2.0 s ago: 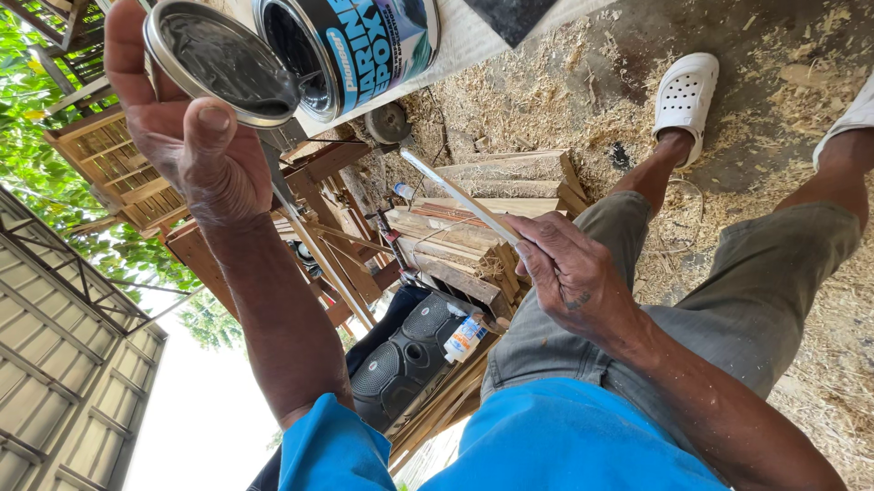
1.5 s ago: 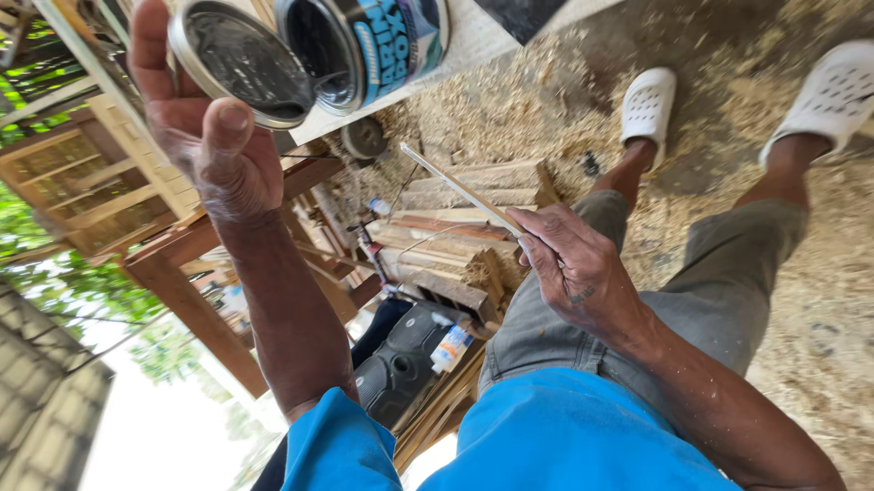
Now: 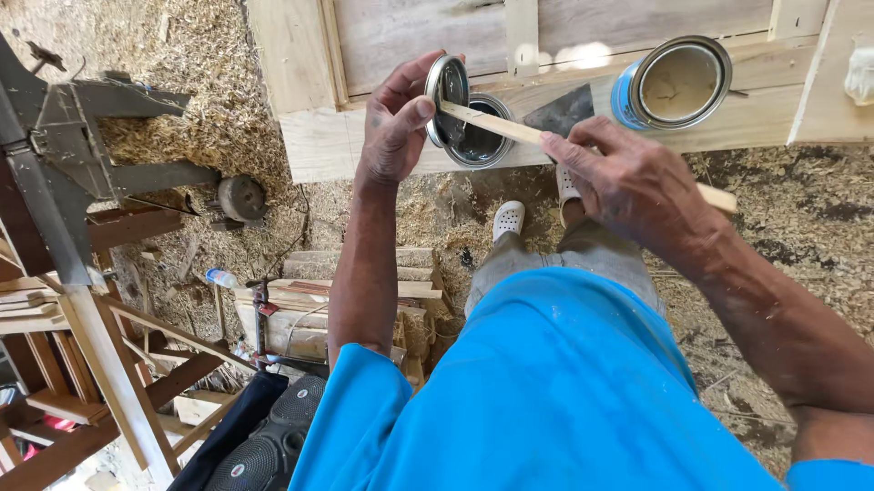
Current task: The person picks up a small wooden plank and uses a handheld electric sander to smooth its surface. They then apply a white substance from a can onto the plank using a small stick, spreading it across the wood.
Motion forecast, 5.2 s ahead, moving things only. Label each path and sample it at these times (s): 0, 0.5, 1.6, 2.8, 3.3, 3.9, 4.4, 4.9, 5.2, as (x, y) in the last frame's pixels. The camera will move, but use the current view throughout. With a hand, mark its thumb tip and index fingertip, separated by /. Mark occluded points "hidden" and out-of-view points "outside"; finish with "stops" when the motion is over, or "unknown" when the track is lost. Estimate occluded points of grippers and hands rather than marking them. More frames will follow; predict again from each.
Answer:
metal can lid coated with dark gray epoxy: (448, 102) (446, 111) (446, 107) (440, 127) (447, 124) (453, 129) (450, 133) (441, 129) (443, 127)
flat wooden stick: (584, 153) (603, 157) (627, 135) (599, 158) (625, 97) (653, 84) (641, 100) (618, 114) (623, 113)
left hand: (429, 106)/(439, 57) (428, 119)/(438, 66) (437, 120)/(422, 68) (444, 138)/(411, 98) (458, 132)/(407, 106) (471, 134)/(413, 116) (469, 140)/(411, 116) stops
right hand: (572, 167)/(549, 136) (580, 169)/(545, 145) (600, 149)/(582, 131) (589, 164)/(567, 146) (621, 104)/(591, 94) (634, 96)/(602, 86) (619, 107)/(584, 96) (603, 119)/(568, 106) (605, 118)/(571, 105)

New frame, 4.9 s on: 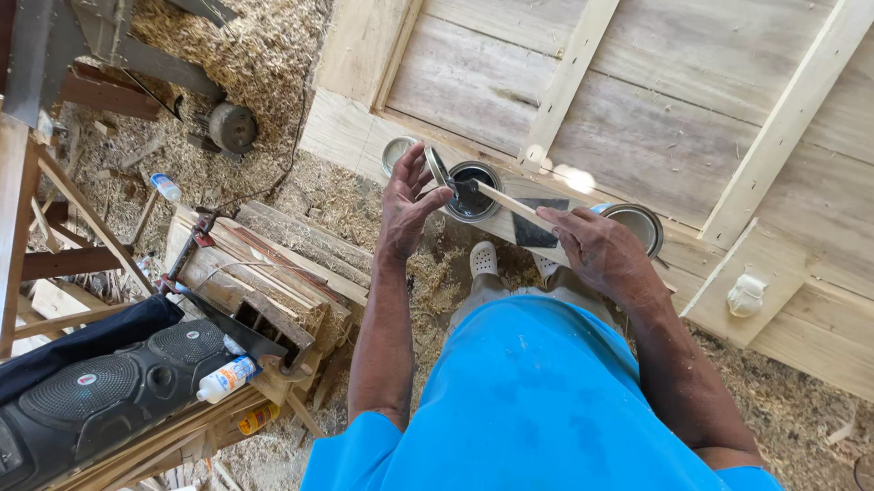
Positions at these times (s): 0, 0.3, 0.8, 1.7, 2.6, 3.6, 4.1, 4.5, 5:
metal can lid coated with dark gray epoxy: (441, 175) (444, 174) (442, 176) (445, 172) (432, 181) (438, 199) stops
flat wooden stick: (569, 235) (573, 235) (575, 236) (574, 231) (554, 222) (540, 243) (542, 243) (542, 242) (542, 235)
left hand: (450, 196)/(418, 145) (453, 196)/(424, 145) (451, 197)/(421, 149) (453, 195)/(424, 146) (440, 197)/(413, 152) (455, 221)/(412, 176) (454, 223)/(407, 177) (460, 221)/(405, 173) (467, 228)/(407, 186)
right hand: (558, 232)/(540, 210) (560, 232)/(542, 210) (562, 233)/(544, 209) (557, 231)/(543, 205) (562, 244)/(557, 208) (553, 259)/(540, 233) stops

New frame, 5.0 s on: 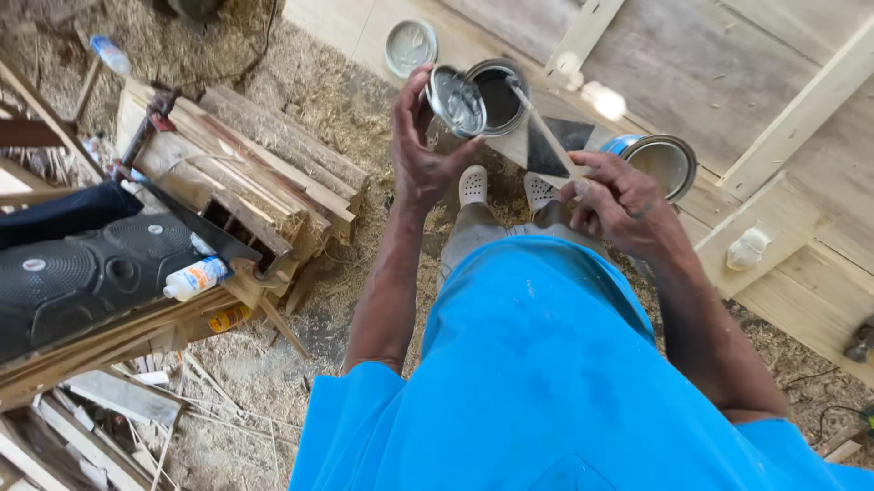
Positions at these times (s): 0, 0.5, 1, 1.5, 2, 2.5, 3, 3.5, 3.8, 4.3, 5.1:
metal can lid coated with dark gray epoxy: (456, 101) (469, 105) (484, 122) (474, 104) (467, 89) (454, 96) (436, 28) (441, 113) (489, 178) (533, 266) (510, 279)
flat wooden stick: (568, 164) (565, 192) (570, 177) (533, 143) (530, 107) (531, 199) (537, 197) (670, 313) (756, 341) (819, 306) hidden
left hand: (484, 146)/(424, 83) (491, 148)/(446, 87) (488, 162)/(472, 123) (389, 97)/(375, 72) (440, 22)/(468, 22) (466, 66)/(476, 67) (413, 9)/outside (382, 85)/(454, 73) (431, 155)/(500, 132) (471, 248)/(535, 220) (453, 268)/(516, 239)
right hand: (582, 192)/(566, 167) (568, 200)/(555, 171) (566, 189)/(557, 162) (543, 155)/(543, 126) (532, 136)/(538, 109) (537, 210)/(543, 184) (539, 209)/(550, 185) (665, 311)/(672, 295) (776, 350)/(754, 329) (829, 319)/(816, 316) (839, 296)/(831, 289)

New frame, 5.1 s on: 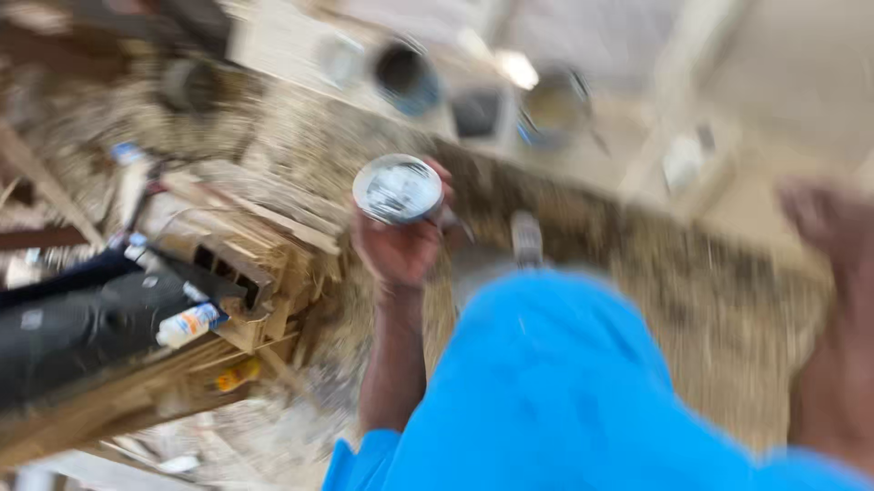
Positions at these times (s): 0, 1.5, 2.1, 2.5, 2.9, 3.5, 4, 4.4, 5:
metal can lid coated with dark gray epoxy: (397, 190) (439, 186) (430, 195) (433, 188) (430, 185) (488, 183) (495, 199) (503, 200) (532, 182)
flat wooden stick: hidden (779, 205) (800, 218) (727, 198) (708, 210) (675, 239) (665, 207) (672, 208) (647, 253)
small wooden plank with white paste: (683, 161) (683, 161) (683, 161) (683, 161) (711, 151) (696, 168) stops
left hand: (351, 195)/(409, 162) (385, 188)/(439, 158) (378, 196)/(432, 166) (380, 190)/(438, 160) (377, 188)/(433, 154) (438, 180)/(486, 134) (466, 173)/(514, 155) (478, 166)/(531, 164) (513, 195)/(510, 111)
right hand: (796, 202)/(789, 199) (764, 202)/(765, 197) (790, 201)/(795, 193) (727, 190)/(745, 190) (686, 191)/(711, 194) (670, 233)/(664, 229) (602, 211)/(595, 191) (611, 223)/(606, 197) (604, 249)/(593, 228)

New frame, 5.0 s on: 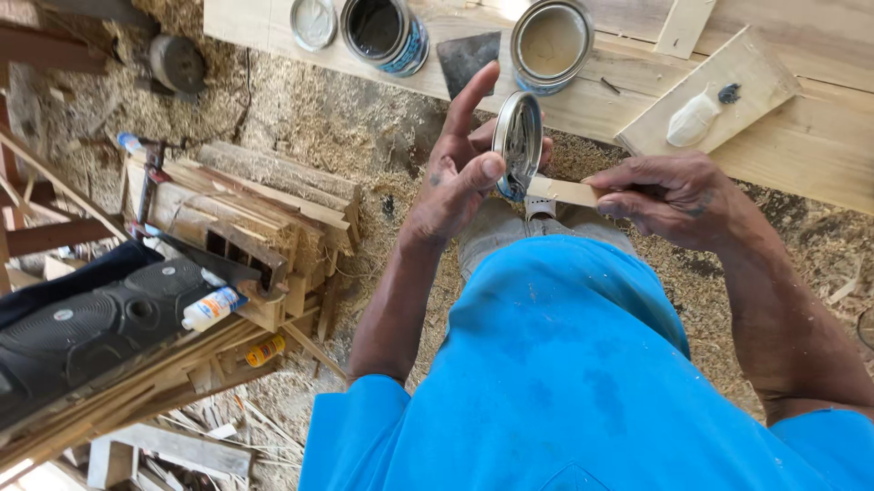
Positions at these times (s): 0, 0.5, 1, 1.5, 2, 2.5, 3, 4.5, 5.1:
metal can lid coated with dark gray epoxy: (518, 146) (506, 149) (514, 126) (496, 117) (479, 90) (476, 91) (477, 94) (612, 173) (612, 174)
flat wooden stick: (655, 207) (669, 196) (662, 199) (651, 157) (618, 157) (560, 160) (610, 139) (782, 169) (782, 171)
left hand: (499, 162)/(493, 64) (477, 156)/(502, 78) (489, 146)/(506, 75) (457, 137)/(479, 62) (439, 122)/(446, 59) (475, 128)/(433, 103) (514, 137)/(423, 89) (639, 204)/(623, 127) (639, 203)/(625, 125)
right hand: (608, 207)/(596, 184) (620, 195)/(617, 168) (616, 200)/(605, 162) (606, 174)/(598, 139) (580, 163)/(580, 130) (535, 150)/(550, 132) (599, 126)/(600, 115) (770, 149)/(777, 134) (760, 152)/(781, 131)

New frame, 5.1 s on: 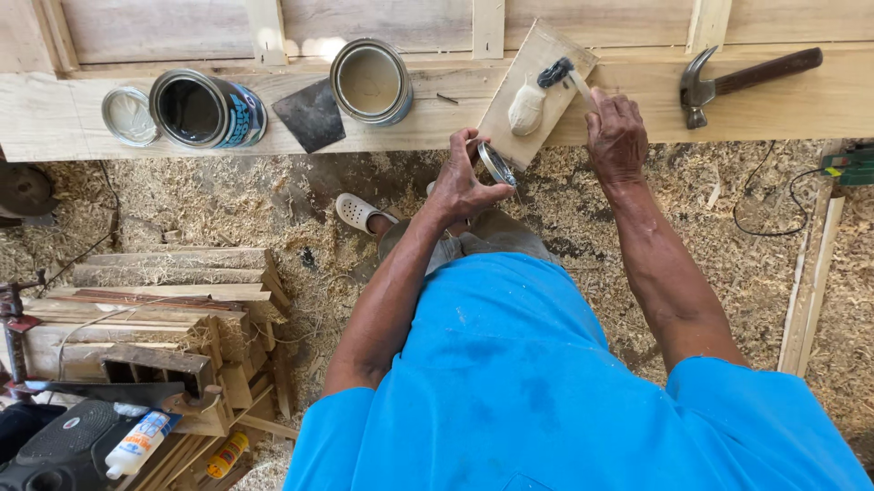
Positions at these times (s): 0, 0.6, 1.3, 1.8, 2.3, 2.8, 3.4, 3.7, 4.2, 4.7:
metal can lid coated with dark gray epoxy: (496, 164) (496, 161) (301, 166) (455, 231) (362, 200) stops
flat wooden stick: (615, 125) (662, 127) (593, 113) (351, 126) (356, 174) (362, 229) (253, 123) (261, 136) (270, 154) (321, 177)
blue can of dark marine epoxy: (208, 110) (208, 110) (208, 110) (208, 110) (208, 110) (206, 112) (204, 113) (173, 104) (199, 105) (225, 120)
small wooden plank with white paste: (535, 95) (533, 95) (493, 123) stops
left hand: (509, 194)/(471, 130) (508, 194)/(471, 132) (216, 260)/(173, 188) (208, 165)/(232, 133) (184, 230)/(233, 214) (236, 221)/(195, 189) (261, 159)/(191, 84) (248, 144)/(165, 70) (257, 148)/(184, 75) (279, 167)/(227, 93)
right hand: (592, 114)/(600, 93) (626, 95)/(627, 79) (586, 99)/(591, 66) (352, 146)/(353, 109) (520, 219)/(528, 212) (357, 223)/(347, 203) (220, 120)/(218, 115) (219, 124)/(224, 115) (223, 145)/(224, 128) (266, 168)/(271, 154)

